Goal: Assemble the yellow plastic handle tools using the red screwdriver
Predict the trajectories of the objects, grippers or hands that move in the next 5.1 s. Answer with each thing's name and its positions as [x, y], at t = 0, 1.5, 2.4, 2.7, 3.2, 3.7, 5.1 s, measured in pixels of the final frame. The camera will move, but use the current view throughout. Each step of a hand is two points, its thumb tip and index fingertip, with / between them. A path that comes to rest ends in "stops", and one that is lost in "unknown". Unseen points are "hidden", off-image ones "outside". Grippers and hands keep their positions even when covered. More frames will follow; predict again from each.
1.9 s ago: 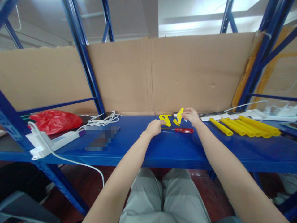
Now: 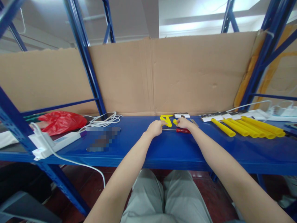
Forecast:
yellow T-shaped scraper handle: [165, 122] [168, 114] [162, 119] stops
yellow T-shaped scraper handle: [222, 127] [222, 127] [222, 127] [222, 127] [222, 127] [228, 122] [166, 119]
black and white cardboard sleeve: [211, 118] [211, 118] [211, 118] [211, 118] [211, 118] [209, 118] [162, 115]
left hand: [161, 127]/[168, 124] [165, 122]/[165, 114] [159, 124]/[162, 122] [159, 127]/[163, 123] [158, 128]/[164, 123] [159, 125]/[165, 121] [157, 116]/[159, 116]
right hand: [177, 126]/[176, 126] [186, 106]/[184, 108] [179, 113]/[179, 113] [179, 113]/[179, 113] [182, 113]/[181, 114] [210, 119]/[212, 117] [167, 123]/[167, 116]

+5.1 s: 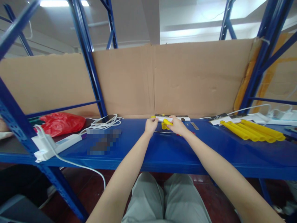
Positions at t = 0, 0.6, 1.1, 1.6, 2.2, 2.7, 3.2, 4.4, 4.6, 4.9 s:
yellow T-shaped scraper handle: [167, 122] [168, 127] [162, 124] [152, 118] [154, 120] [157, 125] [159, 126] [156, 133] [154, 132] [152, 133]
black and white cardboard sleeve: [162, 118] [163, 116] [159, 117] [161, 120] [186, 110] [180, 118] stops
left hand: [157, 118]/[159, 118] [161, 117]/[162, 117] [149, 113]/[153, 113] [149, 113]/[151, 112] [150, 115]/[148, 115] [158, 120]/[156, 118] [161, 121]/[159, 119] [160, 124]/[160, 121] [158, 125]/[158, 123] [156, 127]/[157, 124]
right hand: [167, 126]/[167, 118] [165, 120]/[165, 119] [166, 119]/[167, 121] [168, 112]/[172, 119] [194, 110]/[194, 111] [183, 116]/[184, 114] [182, 114]/[183, 113] [178, 133]/[179, 134] [178, 135]/[179, 136] [180, 132]/[180, 132]

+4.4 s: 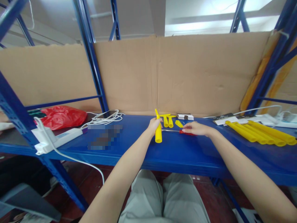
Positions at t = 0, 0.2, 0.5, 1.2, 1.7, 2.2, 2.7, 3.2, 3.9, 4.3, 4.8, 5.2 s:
yellow T-shaped scraper handle: [158, 131] [156, 130] [154, 131] [154, 132] [154, 132] [154, 132] [153, 134] stops
red screwdriver: [186, 132] [185, 131] [185, 130] [192, 122] [192, 122] [192, 122] [192, 123] [192, 124] [191, 126] stops
left hand: [162, 121]/[162, 119] [160, 123]/[161, 121] [159, 124]/[160, 122] [160, 125]/[161, 123] [160, 125]/[162, 123] [160, 125]/[162, 123] [160, 127]/[162, 126] [160, 128]/[162, 127] stops
right hand: [180, 131]/[181, 133] [181, 134]/[181, 135] [183, 131]/[183, 131] [190, 123]/[189, 122] [190, 123]/[189, 122] [190, 123]/[189, 122] [193, 122]/[190, 122] [192, 124]/[190, 125] [190, 126]/[190, 126] [191, 125]/[191, 125] [192, 126]/[191, 125] [191, 128]/[191, 129]

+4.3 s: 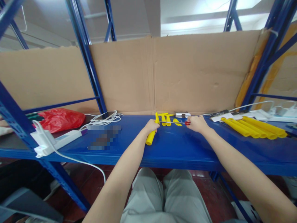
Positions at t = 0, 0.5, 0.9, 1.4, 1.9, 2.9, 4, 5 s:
yellow T-shaped scraper handle: [152, 133] [152, 133] [152, 133] [152, 133] [152, 133] [152, 134] [152, 133] [159, 135]
red screwdriver: [187, 123] [188, 124] [188, 124] [188, 125] [188, 127] [188, 127] [186, 130] hidden
left hand: [157, 127]/[160, 126] [157, 128]/[160, 127] [158, 128]/[160, 127] [157, 128]/[160, 128] [157, 128]/[160, 128] [157, 128]/[160, 128] [158, 128]/[160, 127] [169, 130]/[171, 128]
right hand: [188, 123]/[188, 122] [189, 124]/[188, 123] [189, 125]/[189, 126] [189, 126]/[188, 127] [189, 129]/[188, 128] [189, 129]/[188, 128] [185, 132]/[185, 131] [174, 123]/[173, 124]

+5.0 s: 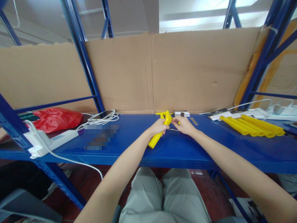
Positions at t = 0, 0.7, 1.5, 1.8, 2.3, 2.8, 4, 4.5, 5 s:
yellow T-shaped scraper handle: [158, 134] [157, 134] [156, 134] [156, 134] [157, 134] [159, 131] [160, 120] [148, 129] [148, 131]
left hand: [167, 129]/[170, 127] [165, 127]/[168, 126] [164, 126]/[167, 124] [164, 126]/[167, 124] [166, 127]/[168, 126] [168, 122]/[169, 121] [164, 113]/[166, 111] [152, 120]/[150, 114] [151, 122]/[150, 116]
right hand: [173, 122]/[172, 123] [174, 122]/[173, 124] [190, 123]/[190, 124] [190, 122]/[189, 124] [188, 119]/[188, 121] [184, 116]/[182, 118] [190, 123]/[183, 125] [188, 123]/[180, 122] [185, 120]/[181, 119]

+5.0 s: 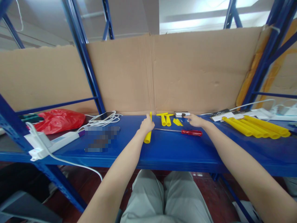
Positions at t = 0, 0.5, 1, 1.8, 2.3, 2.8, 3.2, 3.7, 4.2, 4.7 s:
red screwdriver: [187, 132] [187, 132] [187, 131] [186, 119] [186, 117] [186, 117] [185, 119] [186, 119] [186, 120] [186, 121]
right hand: [187, 121]/[182, 120] [182, 131]/[185, 131] [181, 129]/[184, 130] [185, 122]/[186, 119] [185, 120]/[186, 118] [184, 119]/[185, 118] [185, 120]/[184, 120] [185, 121]/[185, 121] [184, 123]/[186, 123] [184, 125]/[187, 125]

